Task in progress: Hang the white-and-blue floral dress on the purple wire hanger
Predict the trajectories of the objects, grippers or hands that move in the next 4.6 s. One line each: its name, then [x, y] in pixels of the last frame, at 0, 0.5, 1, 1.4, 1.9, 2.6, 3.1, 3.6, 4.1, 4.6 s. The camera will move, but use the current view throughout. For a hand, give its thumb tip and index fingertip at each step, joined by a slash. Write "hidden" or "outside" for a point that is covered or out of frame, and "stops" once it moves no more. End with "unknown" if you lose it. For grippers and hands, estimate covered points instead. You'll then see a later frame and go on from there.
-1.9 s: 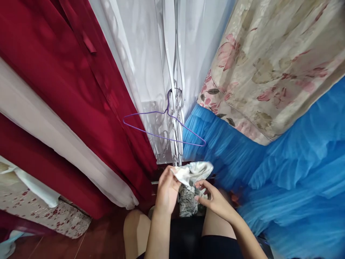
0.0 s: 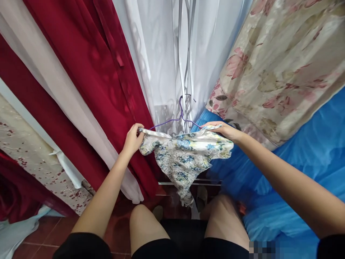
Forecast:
white-and-blue floral dress: [186, 157] [190, 161] [211, 167] [214, 165] [193, 164] [184, 160] [185, 160] [183, 162] [196, 165] [191, 163]
purple wire hanger: [181, 128] [183, 131] [182, 135] [183, 135] [183, 133] [181, 131] [180, 131] [180, 129] [181, 128] [184, 128]
left hand: [144, 133]/[146, 129] [150, 134]/[151, 139] [143, 135]/[151, 144] [191, 184]/[189, 165] [153, 152]/[155, 149] [140, 146]/[141, 142] [134, 149]/[139, 147] [139, 124]/[141, 123] [161, 129]/[157, 133] [168, 132]/[166, 139]
right hand: [208, 132]/[201, 129] [216, 132]/[211, 131] [217, 132]/[212, 131] [216, 133]/[211, 131] [216, 133]/[210, 130] [211, 133]/[209, 130] [213, 134]/[207, 132] [211, 135]/[203, 131] [232, 118]/[234, 127] [232, 123]/[231, 125]

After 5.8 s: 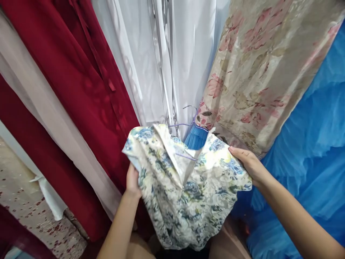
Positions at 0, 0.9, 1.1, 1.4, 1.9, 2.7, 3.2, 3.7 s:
white-and-blue floral dress: [186, 193] [177, 184] [176, 185] [182, 188] [179, 172] [180, 168] [201, 193] [204, 232]
purple wire hanger: [189, 140] [179, 148] stops
right hand: [226, 150]/[222, 154] [180, 197]/[179, 205] [182, 193]/[183, 203] [183, 202]/[183, 214] [186, 149]/[183, 154] [183, 174]/[182, 183] [211, 184]/[203, 186] [205, 229]/[205, 228]

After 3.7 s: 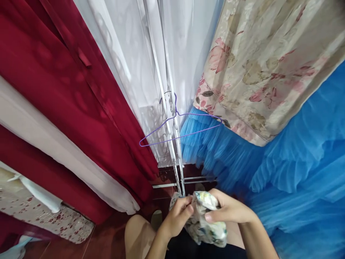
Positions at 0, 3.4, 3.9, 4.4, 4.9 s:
white-and-blue floral dress: [204, 222] hidden hidden [171, 178] [174, 176]
purple wire hanger: [179, 127] hidden hidden [158, 139] [158, 139]

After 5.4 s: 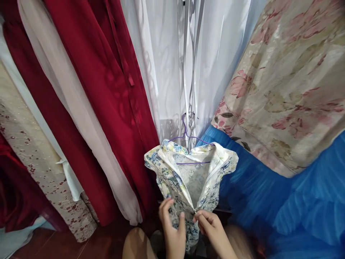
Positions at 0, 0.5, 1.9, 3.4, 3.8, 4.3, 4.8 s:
white-and-blue floral dress: [189, 190] [191, 185] [184, 172] [222, 191] [192, 192] [186, 185] [190, 187]
purple wire hanger: [187, 149] [187, 149] [187, 149] [187, 149] [185, 148] [186, 149] [181, 143]
left hand: [180, 211]/[172, 200] [200, 219]/[204, 223] [138, 147]/[139, 148] [191, 198]/[192, 207] [164, 185]/[157, 193] [154, 142]/[153, 134] [157, 146]/[156, 147]
right hand: [195, 211]/[194, 224] [202, 187]/[201, 197] [190, 179]/[194, 189] [233, 150]/[232, 151] [212, 149]/[202, 144] [215, 154]/[209, 154] [231, 140]/[221, 144]

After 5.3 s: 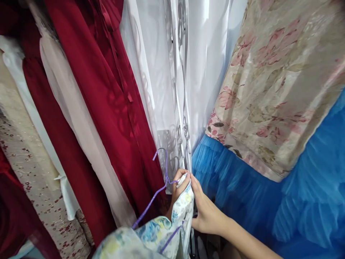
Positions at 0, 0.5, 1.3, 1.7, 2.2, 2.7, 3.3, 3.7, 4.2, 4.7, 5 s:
white-and-blue floral dress: [156, 234] [183, 189] [187, 197] [188, 201] [191, 206] [193, 197] [194, 193] [195, 201] [190, 190] [201, 200] [210, 213]
purple wire hanger: [163, 201] [196, 149] [189, 157] stops
left hand: [189, 174]/[188, 176] [161, 177]/[177, 181] [185, 225]/[182, 216] [181, 224]/[181, 215] [170, 218]/[161, 212] [201, 232]/[202, 224] [214, 247]/[215, 247] [187, 189]/[190, 182] [162, 152]/[165, 152] [164, 189]/[164, 187] [192, 196]/[197, 198]
right hand: [185, 217]/[191, 175] [221, 176]/[221, 151] [197, 210]/[199, 219] [197, 207]/[200, 221] [204, 221]/[209, 233] [197, 231]/[202, 239] [196, 173]/[197, 180] [197, 167]/[195, 170] [191, 176]/[196, 182] [212, 195]/[213, 205] [211, 204]/[204, 203]

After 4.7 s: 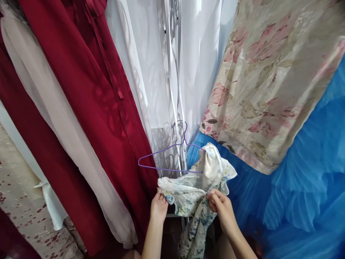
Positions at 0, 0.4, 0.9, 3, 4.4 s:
white-and-blue floral dress: [198, 197] [208, 210] [212, 248] [201, 203] hidden
purple wire hanger: [182, 156] [182, 156] [182, 156] [186, 150] hidden
left hand: [161, 189]/[160, 187] [190, 195]/[194, 196] unknown
right hand: [209, 192]/[210, 201] [208, 201]/[201, 200] outside unknown

